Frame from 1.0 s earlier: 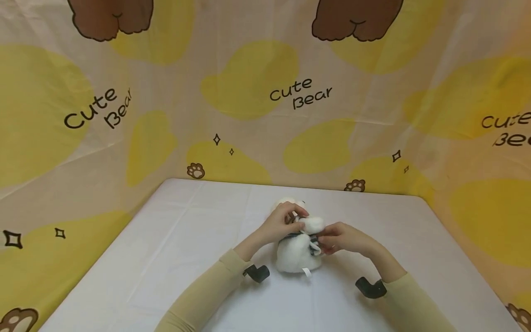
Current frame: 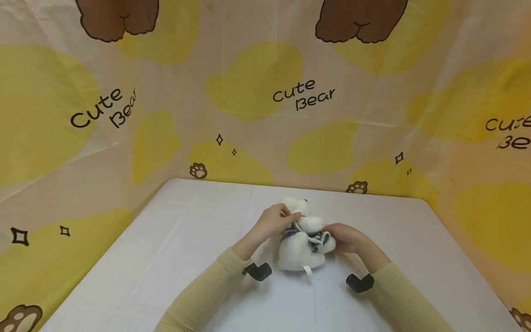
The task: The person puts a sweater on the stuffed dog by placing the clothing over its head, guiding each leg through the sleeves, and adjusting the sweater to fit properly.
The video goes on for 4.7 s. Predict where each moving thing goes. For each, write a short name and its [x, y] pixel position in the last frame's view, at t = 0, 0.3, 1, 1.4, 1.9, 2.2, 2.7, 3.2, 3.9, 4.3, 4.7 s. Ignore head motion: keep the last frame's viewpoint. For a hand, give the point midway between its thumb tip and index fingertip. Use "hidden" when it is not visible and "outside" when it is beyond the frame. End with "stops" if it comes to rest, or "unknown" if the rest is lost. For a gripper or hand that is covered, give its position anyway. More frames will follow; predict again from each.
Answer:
white stuffed dog: [300, 237] [302, 225] [308, 208] [307, 212] [303, 220] [303, 220] [304, 220] [304, 219] [304, 221] stops
blue and white striped sweater: [307, 237] [307, 230] [305, 222] [306, 228] [304, 238] [305, 238] [305, 239] [306, 238] [306, 239] [309, 237] [311, 237]
left hand: [293, 217] [294, 208] [294, 211] [289, 216] [287, 224] [287, 223] [290, 223] [292, 220] [280, 200] [304, 203] [306, 203]
right hand: [313, 234] [314, 223] [317, 216] [318, 221] [317, 232] [318, 226] [314, 225] [314, 222] [321, 212] [313, 204] [308, 204]

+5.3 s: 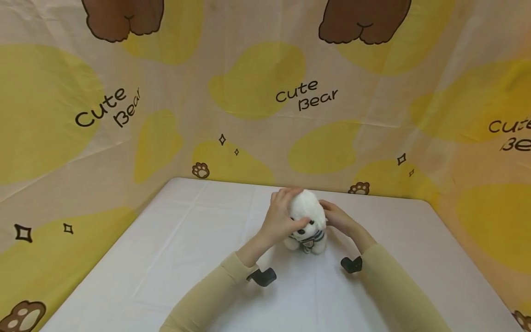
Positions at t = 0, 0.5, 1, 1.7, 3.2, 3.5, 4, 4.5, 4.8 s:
white stuffed dog: [307, 223] [298, 224] [293, 222] stops
blue and white striped sweater: [310, 239] [302, 239] [298, 233] [296, 231] [299, 233] stops
left hand: [303, 204] [294, 204] [282, 194] [286, 196] [288, 197] stops
right hand: [310, 206] [313, 217] [315, 222] [312, 217] [310, 245] [316, 250] [310, 218] [311, 227] [307, 222]

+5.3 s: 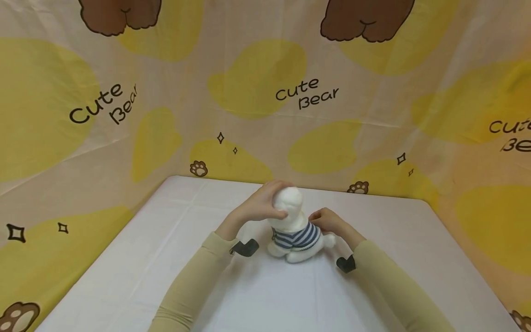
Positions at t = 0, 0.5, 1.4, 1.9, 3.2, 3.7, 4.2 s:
left hand: [287, 201] [285, 201] [284, 202] [285, 202] [282, 201] [275, 193] [274, 201]
right hand: [306, 223] [307, 223] [302, 214] [300, 213] [294, 221] [302, 214] [287, 219]

